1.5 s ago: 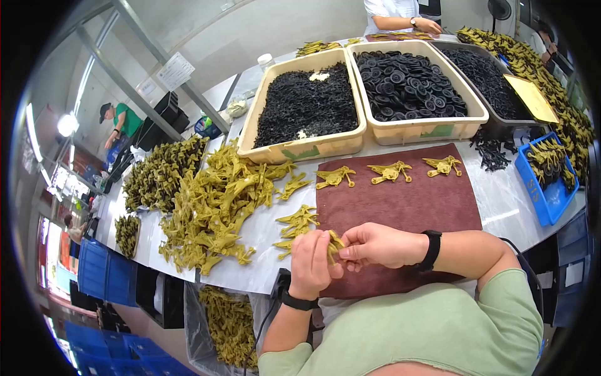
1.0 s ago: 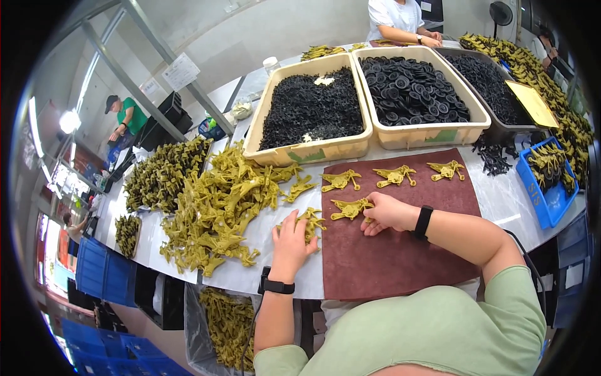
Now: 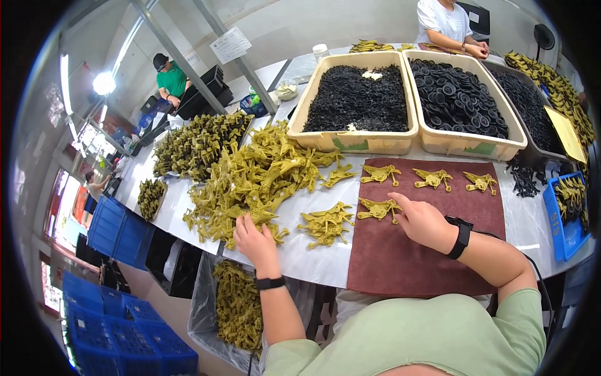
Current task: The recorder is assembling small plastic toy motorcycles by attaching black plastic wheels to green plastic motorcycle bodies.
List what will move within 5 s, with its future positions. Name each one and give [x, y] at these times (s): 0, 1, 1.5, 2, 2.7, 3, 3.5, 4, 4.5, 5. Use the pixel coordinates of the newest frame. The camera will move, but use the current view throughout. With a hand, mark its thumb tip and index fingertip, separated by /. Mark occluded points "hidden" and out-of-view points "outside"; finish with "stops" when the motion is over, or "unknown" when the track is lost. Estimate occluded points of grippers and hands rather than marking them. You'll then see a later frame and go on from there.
olive-green motorcycle body half: [267, 228] [367, 205] [391, 239] [434, 205] stops
olive-green motorcycle body half: hidden hidden hidden hidden [265, 226] [270, 225] [398, 269] [427, 246] [455, 243] [485, 211]
olive-green motorcycle shell half: [267, 228] [363, 206] [385, 235] [328, 214] hidden hidden hidden hidden hidden hidden
olive-green motorcycle shell half: hidden hidden hidden hidden [265, 226] [269, 225] [393, 268] [416, 240] [410, 249] [320, 208]
left hand: [265, 227]/[251, 216] [357, 224]/[352, 206] [400, 257]/[384, 221] [334, 221]/[316, 201] [282, 241]/[272, 229] [273, 230]/[266, 220] [390, 277]/[395, 260] [425, 275]/[432, 235] [410, 256]/[412, 224] [333, 224]/[324, 205]
right hand: [400, 218]/[394, 195] [366, 240]/[370, 224] [391, 252]/[383, 259] [449, 209]/[445, 203] [441, 215]/[440, 198] [429, 216]/[426, 204] [406, 263]/[401, 271] [425, 254]/[418, 258] [456, 260]/[450, 264] [491, 225]/[491, 217]

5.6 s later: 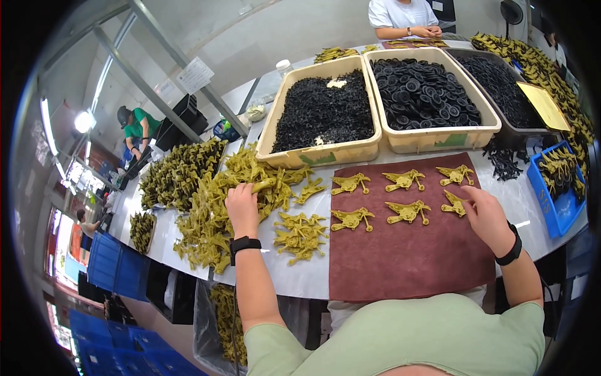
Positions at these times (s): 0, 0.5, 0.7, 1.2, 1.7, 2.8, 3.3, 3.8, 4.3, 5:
olive-green motorcycle body half: [260, 186] [294, 220] [334, 254] [351, 262] stops
olive-green motorcycle body half: hidden hidden hidden hidden hidden [245, 196] [265, 206] [372, 259] [384, 269] [415, 253]
olive-green motorcycle shell half: [260, 186] [294, 220] [332, 254] [348, 258] [280, 224] hidden hidden hidden hidden hidden
olive-green motorcycle shell half: hidden hidden hidden hidden hidden [245, 196] [265, 206] [370, 255] [378, 267] [298, 223]
left hand: [253, 195]/[251, 185] [274, 228]/[277, 224] [313, 256]/[313, 245] [367, 280]/[359, 252] [286, 236]/[275, 221] [249, 197]/[241, 188] [250, 205]/[256, 207] [378, 262]/[356, 235] [391, 283]/[385, 248] [305, 233]/[290, 213]
right hand: [466, 205]/[464, 191] [374, 225]/[365, 217] [360, 261]/[355, 264] [359, 270]/[356, 276] [371, 270]/[366, 276] [380, 272]/[378, 252] [364, 251]/[357, 237] [379, 273]/[378, 270] [390, 276]/[389, 280] [430, 263]/[430, 259]

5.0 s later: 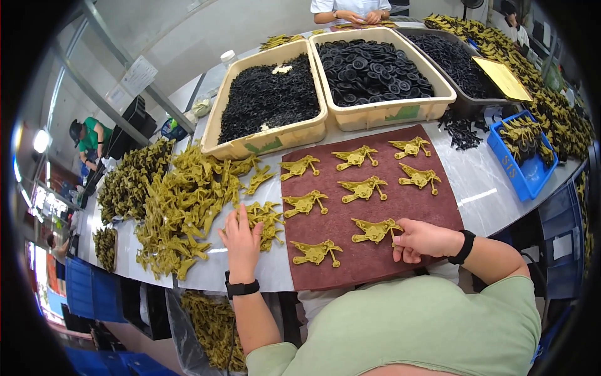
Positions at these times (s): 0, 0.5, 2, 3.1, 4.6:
olive-green motorcycle body half: hidden hidden [351, 256] [434, 223] [434, 223]
olive-green motorcycle shell half: hidden hidden [344, 256] [248, 212] hidden
left hand: [259, 224]/[241, 206] [239, 237]/[222, 225] [353, 268]/[353, 235] [255, 211]/[242, 194] [414, 171]/[416, 157]
right hand: [394, 239]/[394, 235] [389, 244]/[383, 216] [364, 261]/[361, 264] [443, 220]/[444, 210] [452, 136]/[455, 138]

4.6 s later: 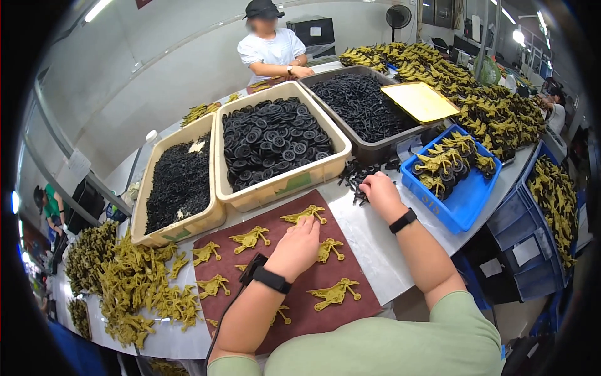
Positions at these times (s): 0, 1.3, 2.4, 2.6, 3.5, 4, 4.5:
small black plastic handlebar: [363, 186] [307, 205] [306, 210] [308, 207] stops
small black plastic handlebar: hidden hidden hidden hidden [363, 196] [333, 216] [326, 235]
left hand: [312, 240]/[315, 224] [319, 242]/[316, 218] [318, 238]/[316, 218] [319, 236]/[317, 217] [334, 276]/[332, 253] stops
right hand: [360, 188]/[364, 187] [314, 202]/[311, 198] [311, 201]/[312, 202] [313, 199]/[313, 200] [369, 201]/[368, 192] [342, 215]/[331, 211] [337, 232]/[330, 231]

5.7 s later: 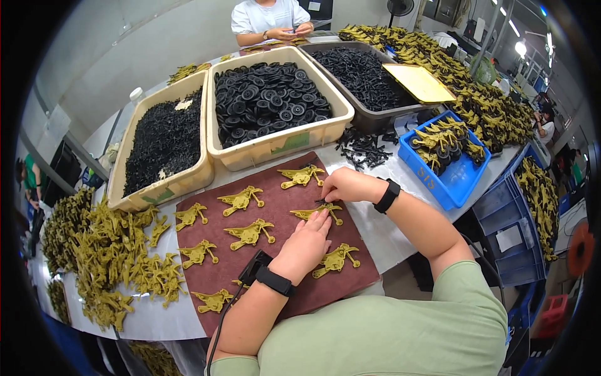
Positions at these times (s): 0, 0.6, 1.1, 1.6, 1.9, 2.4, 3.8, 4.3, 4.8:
small black plastic handlebar: hidden hidden [361, 156] [354, 223] [338, 240] stops
small black plastic handlebar: hidden hidden hidden hidden hidden hidden hidden [354, 163] [325, 192]
left hand: [328, 243]/[328, 219] [325, 242]/[327, 220] [335, 286]/[341, 263] [333, 290]/[340, 266] [334, 287]/[339, 265] [335, 286]/[340, 266] [274, 304]/[276, 282] [269, 310]/[271, 288] [277, 308]/[278, 286]
right hand: [330, 201]/[326, 197] [357, 164]/[353, 161] [360, 155]/[364, 151] [360, 221]/[353, 215] [347, 240]/[343, 236] [353, 242]/[347, 240] [370, 167]/[370, 166] [359, 170]/[357, 165] [329, 194]/[319, 185]

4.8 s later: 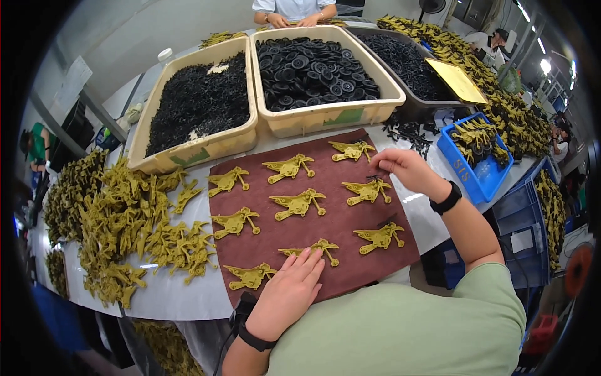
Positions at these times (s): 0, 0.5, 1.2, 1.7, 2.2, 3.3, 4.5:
small black plastic handlebar: [377, 169] [315, 238] [319, 236] stops
small black plastic handlebar: hidden hidden hidden [404, 147] [343, 166] [301, 196] [308, 188]
left hand: [318, 286]/[321, 263] [318, 286]/[321, 262] [322, 282]/[322, 261] [317, 261]/[316, 235] [316, 236]/[306, 206] [320, 231]/[309, 202] [316, 199]/[294, 169]
right hand: [379, 172]/[371, 162] [325, 236]/[316, 234] [320, 243]/[317, 238] [408, 151]/[401, 148] [349, 172]/[344, 164] [310, 190]/[307, 188] [307, 150]/[301, 146]

